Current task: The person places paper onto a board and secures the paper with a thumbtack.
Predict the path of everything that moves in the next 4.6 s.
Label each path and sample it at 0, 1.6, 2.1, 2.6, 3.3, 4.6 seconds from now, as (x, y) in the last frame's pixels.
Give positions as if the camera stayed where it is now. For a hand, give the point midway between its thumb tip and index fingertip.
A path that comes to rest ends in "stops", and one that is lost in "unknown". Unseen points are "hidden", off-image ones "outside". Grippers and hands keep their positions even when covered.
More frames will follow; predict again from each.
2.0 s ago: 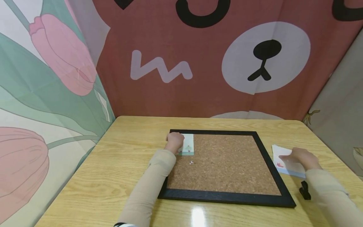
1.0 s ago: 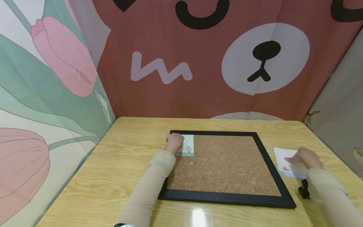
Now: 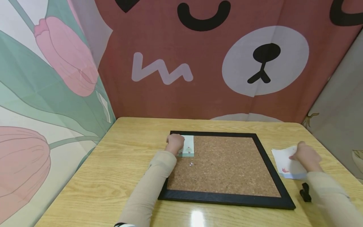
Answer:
white note paper with red figure and blue border: (289, 163) hidden hidden (279, 144) (269, 135) (233, 143)

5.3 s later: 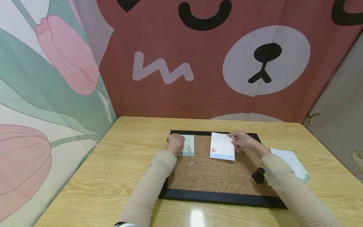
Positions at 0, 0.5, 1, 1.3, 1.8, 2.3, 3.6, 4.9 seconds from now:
white note paper with red figure and blue border: (222, 146) (216, 147) (210, 148) (208, 147) stops
right hand: (232, 138) (224, 139) (217, 141) (215, 140) (213, 140) (208, 142) (202, 148) (200, 148)

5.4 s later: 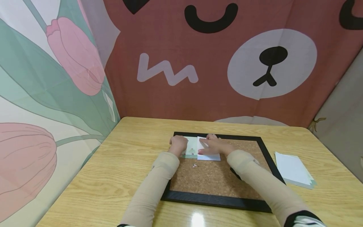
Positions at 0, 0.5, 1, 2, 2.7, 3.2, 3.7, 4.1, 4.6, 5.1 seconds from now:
left hand: (187, 144) (186, 144) (186, 145) (186, 146) (186, 145) (183, 150) (183, 149) (179, 150) (164, 160) (161, 160)

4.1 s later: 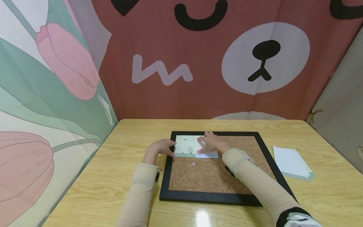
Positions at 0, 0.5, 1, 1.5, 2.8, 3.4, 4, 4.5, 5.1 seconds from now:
metal thumbtack: (156, 163) (156, 163) hidden hidden hidden hidden hidden (168, 151) (169, 154)
left hand: (177, 149) (162, 160) (159, 161) (158, 164) (158, 157) (158, 154) (163, 152) (168, 153) (170, 154)

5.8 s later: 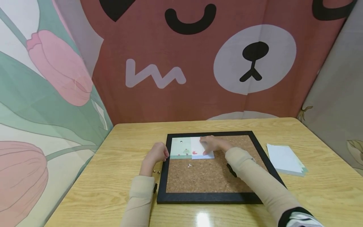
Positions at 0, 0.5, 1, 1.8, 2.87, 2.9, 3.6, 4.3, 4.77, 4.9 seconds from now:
metal thumbtack: (167, 158) (168, 160) (171, 157) (183, 149) (197, 139) (197, 139) (200, 141) stops
left hand: (168, 159) (169, 160) (172, 158) (185, 149) (199, 139) stops

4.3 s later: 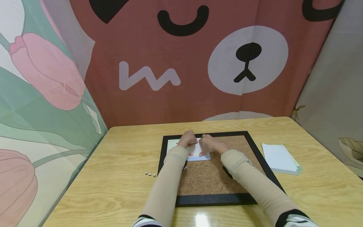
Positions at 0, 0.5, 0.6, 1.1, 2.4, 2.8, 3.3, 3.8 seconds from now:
left hand: (197, 143) (197, 142) (197, 142) (197, 142) (197, 142) (195, 146) (196, 149) (197, 152)

